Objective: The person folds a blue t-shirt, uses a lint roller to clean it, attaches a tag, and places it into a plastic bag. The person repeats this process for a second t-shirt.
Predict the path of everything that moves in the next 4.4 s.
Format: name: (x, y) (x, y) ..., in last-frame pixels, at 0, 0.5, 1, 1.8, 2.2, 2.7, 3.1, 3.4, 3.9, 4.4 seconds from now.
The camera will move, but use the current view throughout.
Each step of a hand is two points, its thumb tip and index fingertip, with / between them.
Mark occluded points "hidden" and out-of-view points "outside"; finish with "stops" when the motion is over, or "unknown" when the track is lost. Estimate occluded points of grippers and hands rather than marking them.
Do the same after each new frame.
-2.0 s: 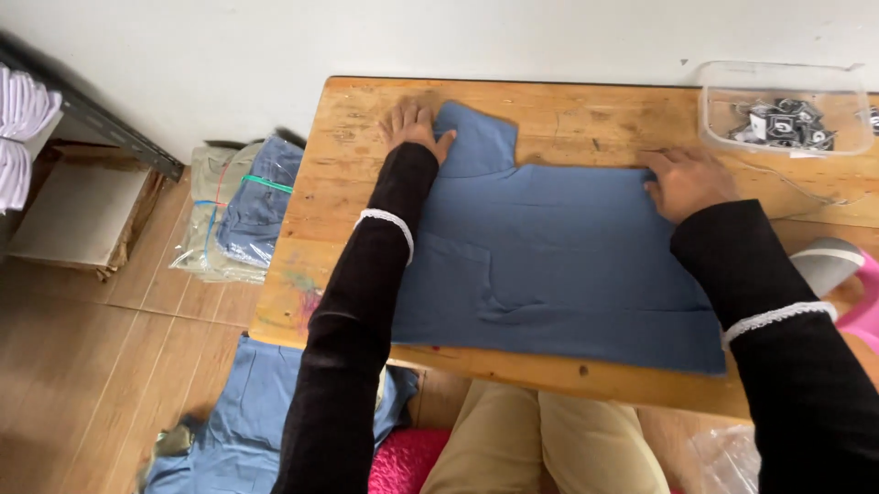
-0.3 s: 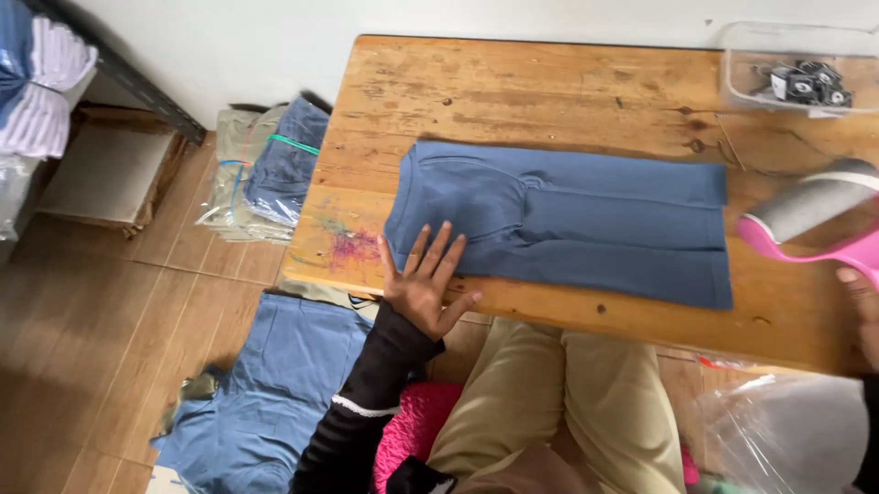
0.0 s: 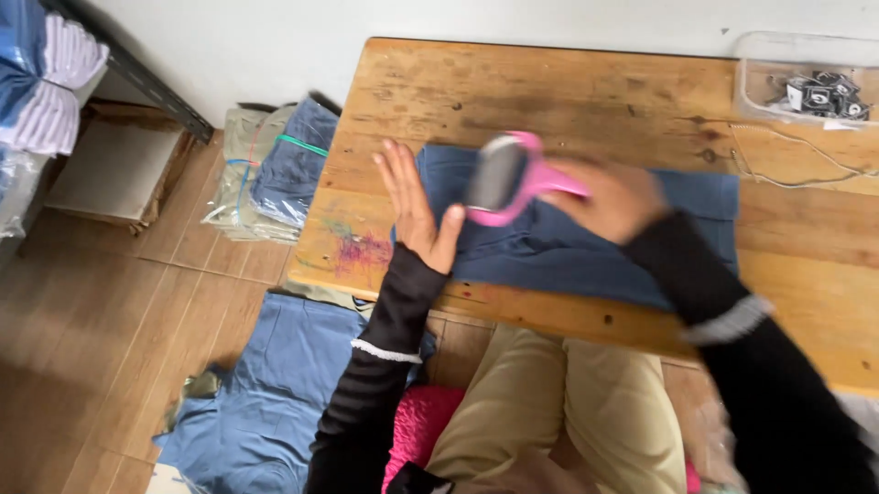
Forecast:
blue t-shirt: (570, 233) (552, 231) (560, 235) (596, 289) (539, 223) (509, 216) (532, 208) (554, 194) (565, 184) (611, 213)
pink lint roller: (515, 178) (737, 244) (840, 267) stops
left hand: (461, 206)/(404, 149) (496, 207)/(483, 160) (629, 370)/(629, 304) (623, 377)/(648, 354) (475, 224)/(466, 196) (464, 238)/(398, 200) (543, 275)/(515, 207) (584, 287)/(571, 226) (643, 245)/(648, 200) (654, 276)/(679, 230)
right hand: (537, 194)/(537, 160) (782, 287)/(785, 246) (726, 270)/(732, 220) (766, 367)/(759, 334) (539, 132)/(533, 114) (488, 263)/(475, 208) (536, 258)/(528, 200) (585, 244)/(582, 196) (828, 91)/(835, 69) (868, 28)/(865, 33)

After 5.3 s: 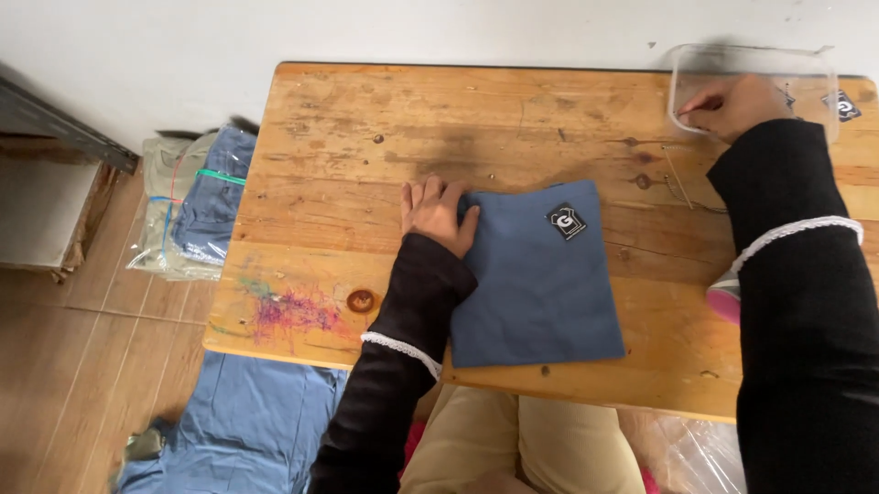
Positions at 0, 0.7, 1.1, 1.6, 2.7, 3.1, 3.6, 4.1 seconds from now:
blue t-shirt: (533, 274) (533, 282) (527, 288) (532, 299) (516, 286) (539, 280) (539, 283) (542, 275)
black G logo tag: (566, 221) (601, 212) (649, 222) (649, 222) (649, 222) (649, 214) (578, 221) (559, 240)
left hand: (476, 208)/(465, 187) (532, 264)/(530, 219) (547, 244)/(596, 218) (570, 241)/(586, 232) (522, 368)/(505, 280) (497, 219)/(491, 192) (495, 199)/(497, 198) (495, 199)/(491, 199)
right hand: (688, 116)/(686, 115) (601, 239)/(606, 224) (592, 348)/(613, 326) (597, 351)/(624, 311) (541, 307)/(536, 258) (646, 225)/(642, 198) (585, 216)/(571, 202) (700, 102)/(710, 100)

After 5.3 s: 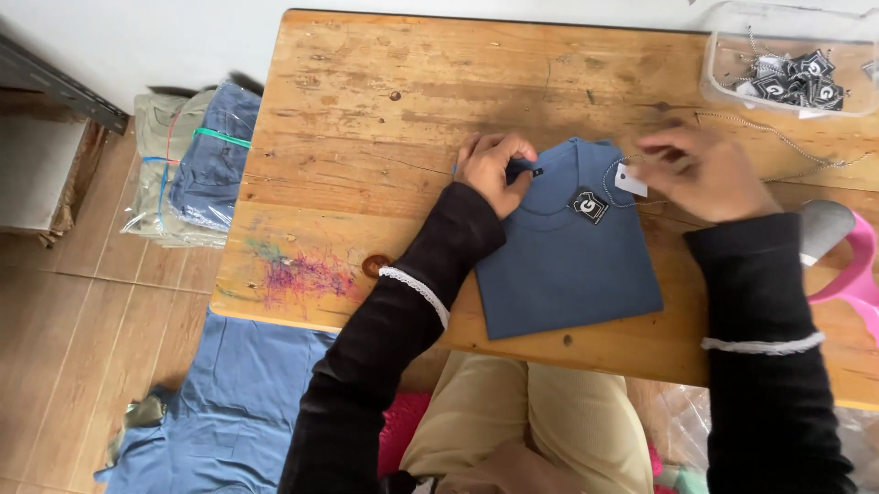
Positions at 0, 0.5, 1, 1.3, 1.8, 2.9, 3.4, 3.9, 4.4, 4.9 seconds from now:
white tag: (630, 180) (678, 181) (728, 182) (759, 182) stops
silver ball chain: (608, 185) (638, 166) (664, 148) (653, 167) (562, 150) (555, 145) (551, 144) (548, 172) stops
left hand: (524, 176)/(529, 165) (526, 174)/(529, 166) (524, 178)/(535, 167) (536, 176)/(538, 166) (529, 171)/(537, 160) (531, 171)/(535, 154) (537, 176)/(534, 156) (538, 170)/(536, 152) stops
right hand: (633, 176)/(636, 146) (699, 183)/(656, 155) (679, 173)/(662, 164) (662, 165)/(662, 166) (567, 174)/(558, 172) (544, 173)/(545, 165) (544, 172)/(541, 163) (559, 171)/(559, 166) stops

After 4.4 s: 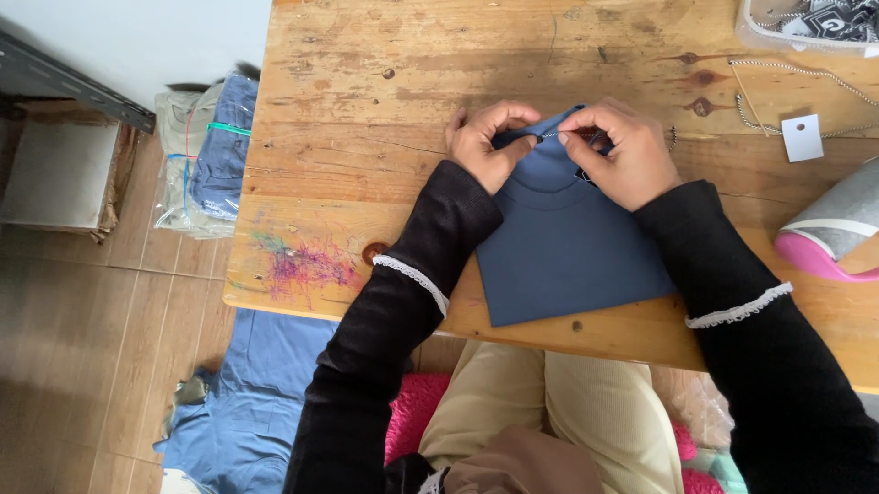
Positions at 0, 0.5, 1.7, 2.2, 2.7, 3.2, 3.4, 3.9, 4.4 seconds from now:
silver ball chain: (554, 134) (548, 139) (544, 142) (544, 142) (545, 142) (667, 146) (666, 145) (659, 139) (563, 136)
left hand: (537, 142)/(538, 118) (536, 143)/(539, 119) (536, 142)/(535, 122) (540, 141)/(535, 123) (541, 140)/(535, 121) (535, 153)/(535, 116) (537, 160)/(534, 122) (515, 148)/(520, 128) (521, 139)/(520, 148)
right hand: (565, 137)/(565, 131) (559, 137)/(565, 135) (554, 141)/(552, 140) (549, 149)/(548, 134) (556, 144)/(552, 139) (556, 145)/(546, 133) (552, 142)/(544, 135) (542, 144)/(540, 120) (601, 186)/(589, 160)

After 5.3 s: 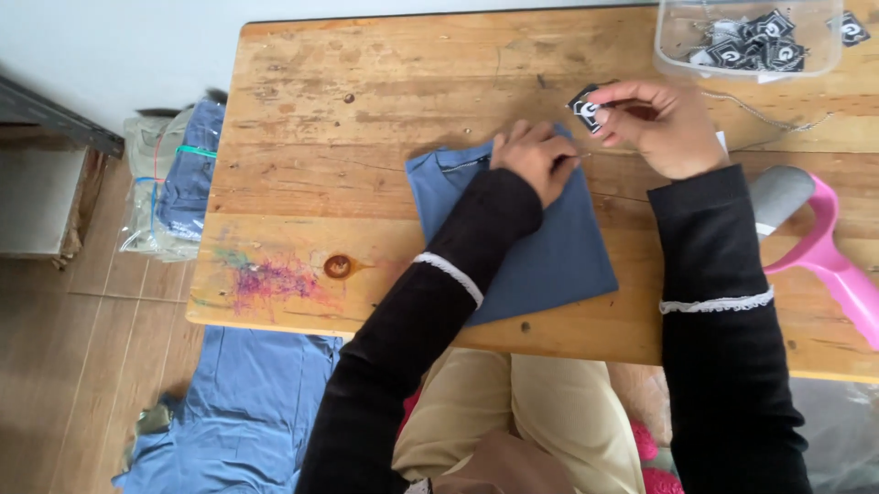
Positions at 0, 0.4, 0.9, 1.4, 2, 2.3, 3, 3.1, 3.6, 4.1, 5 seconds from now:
blue t-shirt: (529, 233) (529, 236) (529, 236) (529, 236) (529, 236) (529, 236) (518, 229) (518, 229) (505, 235) stops
black G logo tag: (588, 110) (557, 122) (549, 121) (544, 124) (549, 143) (546, 146) (531, 163) (531, 162) (505, 167) hidden hidden
silver ball chain: (580, 156) (540, 136) (524, 144) (526, 146) (541, 126) (545, 129) (498, 158) (498, 159) (489, 156) (497, 147) (488, 154)
left hand: (575, 159)/(570, 159) (546, 130)/(545, 124) (536, 116)/(535, 105) (538, 119)/(540, 109) (545, 130)/(542, 126) (537, 135)/(540, 146) (452, 162)/(450, 162) (454, 161)/(448, 157) (482, 130)/(480, 139) (498, 149)/(495, 145) (477, 155)/(478, 154)
right hand: (598, 116)/(590, 100) (570, 130)/(562, 105) (560, 128)/(556, 102) (549, 131)/(549, 107) (543, 124)/(555, 113) (551, 118)/(557, 117) (531, 148)/(524, 127) (538, 148)/(532, 128) (494, 154)/(490, 142) (488, 152)/(493, 138) (499, 156)/(494, 150)

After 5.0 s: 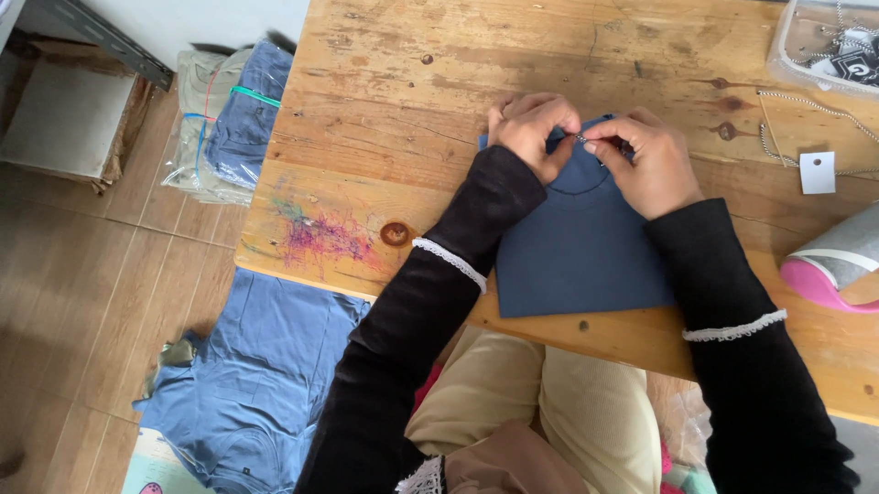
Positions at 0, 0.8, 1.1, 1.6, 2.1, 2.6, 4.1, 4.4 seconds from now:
silver ball chain: (580, 139) (589, 134) (586, 135) (591, 124) (584, 143) stops
left hand: (566, 138)/(570, 137) (583, 143)/(578, 143) (580, 124)/(577, 126) (587, 133)/(581, 117) (578, 150)/(588, 124) (582, 158)/(583, 123) (589, 139)/(592, 133) (590, 143)/(587, 135)
right hand: (589, 142)/(586, 135) (603, 137)/(605, 113) (596, 137)/(606, 112) (592, 139)/(593, 121) (580, 155)/(587, 129) (587, 156)/(595, 130) (601, 139)/(598, 132) (607, 143)/(599, 142)

